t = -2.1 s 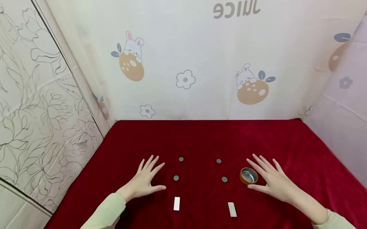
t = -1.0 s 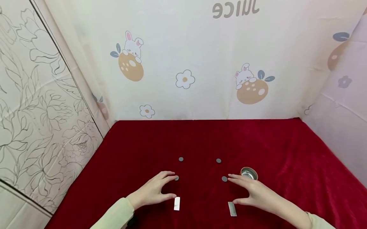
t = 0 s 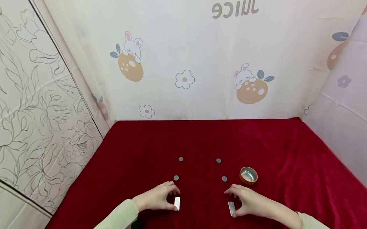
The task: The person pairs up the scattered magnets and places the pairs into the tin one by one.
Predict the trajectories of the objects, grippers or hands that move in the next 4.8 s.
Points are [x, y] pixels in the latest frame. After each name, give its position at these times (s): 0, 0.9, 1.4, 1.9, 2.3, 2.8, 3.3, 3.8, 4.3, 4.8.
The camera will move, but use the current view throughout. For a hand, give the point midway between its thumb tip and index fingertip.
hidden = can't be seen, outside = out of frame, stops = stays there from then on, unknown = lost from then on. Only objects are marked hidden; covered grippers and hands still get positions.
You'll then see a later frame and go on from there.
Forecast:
rectangular silver magnet: [177, 204] [178, 204] [181, 203] [186, 204] [190, 204] [193, 206] [195, 206] [200, 206] stops
rectangular silver magnet: [232, 209] [231, 208] [226, 206] [220, 206] [216, 205] [211, 206] [208, 206] stops
left hand: [184, 204] [184, 207] [188, 206] [193, 207] [196, 207] [199, 209] [201, 209] [204, 209] stops
right hand: [235, 207] [238, 211] [233, 209] [227, 210] [222, 209] [217, 210] [214, 209] [212, 210] [212, 209] [223, 195]

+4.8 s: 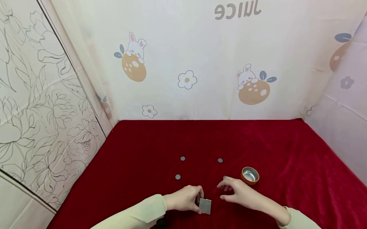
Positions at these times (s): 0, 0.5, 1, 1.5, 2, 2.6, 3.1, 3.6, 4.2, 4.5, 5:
rectangular silver magnet: [202, 205] [203, 207] [205, 195] [215, 183] [225, 176] [235, 172] [243, 172] [246, 174] [246, 175] hidden hidden
rectangular silver magnet: [208, 207] [209, 208] [211, 196] [221, 183] [231, 176] [241, 172] [248, 172] [251, 175] [251, 176] hidden hidden
left hand: [208, 208] [210, 206] [212, 193] [222, 179] [231, 173] [241, 170] [249, 169] [253, 170] [251, 171] stops
right hand: [225, 194] [239, 185] [252, 177] [257, 175] stops

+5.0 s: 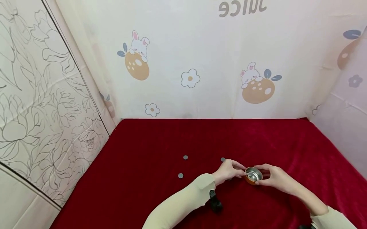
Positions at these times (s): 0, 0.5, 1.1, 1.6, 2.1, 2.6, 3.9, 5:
round dark gray magnet: [181, 176] [181, 176] [181, 176] [181, 176] [181, 176] [181, 176] [199, 179] [205, 180]
round dark gray magnet: [229, 178] [229, 178] [229, 178] [229, 178] [229, 178] [229, 178] [214, 179] [209, 180]
left hand: [253, 173] [241, 173] [221, 171] [205, 175] [193, 177] [188, 179] [206, 181] [211, 183]
right hand: [261, 176] [256, 172] [242, 172] [235, 176] [233, 179] [233, 180] [220, 181] [214, 182]

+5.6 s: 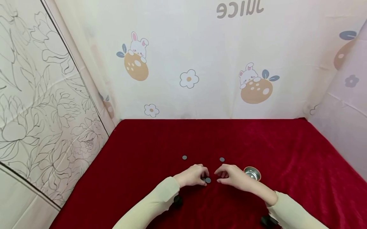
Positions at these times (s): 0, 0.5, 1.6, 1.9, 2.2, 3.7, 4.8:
round dark gray magnet: [204, 179] [205, 181] [229, 174] [234, 173] [241, 172] hidden hidden
round dark gray magnet: [208, 180] [208, 181] [232, 174] [237, 173] [243, 172] hidden hidden
left hand: [214, 183] [214, 184] [238, 177] [243, 176] [250, 175] [252, 171] [216, 159]
right hand: [223, 179] [237, 176] [260, 175] [259, 175] [259, 176] [258, 173] [233, 160]

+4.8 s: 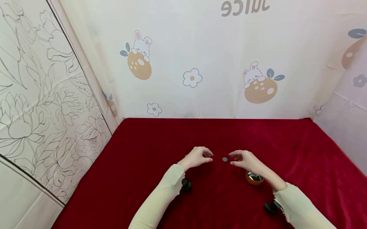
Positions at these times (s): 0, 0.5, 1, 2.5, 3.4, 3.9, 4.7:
round dark gray magnet: hidden hidden [187, 156] [199, 160] [207, 162] [208, 163] [210, 162]
round dark gray magnet: [225, 159] [225, 159] [225, 159] [219, 161] [213, 163] stops
left hand: [219, 159] [203, 156] [196, 158] [207, 162] [214, 164] [216, 165] [219, 166]
right hand: [236, 160] [234, 159] [231, 160] [225, 162] [219, 164] [218, 164] [231, 164]

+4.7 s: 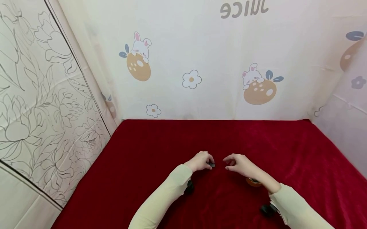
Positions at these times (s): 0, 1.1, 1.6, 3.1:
round dark gray magnet: [210, 163] [216, 165] [223, 166] [252, 174]
round dark gray magnet: [213, 165] [218, 166] [226, 167] [255, 174]
left hand: [219, 167] [225, 168] [233, 170] [261, 176]
right hand: [231, 165] [258, 172] [262, 175] [262, 177]

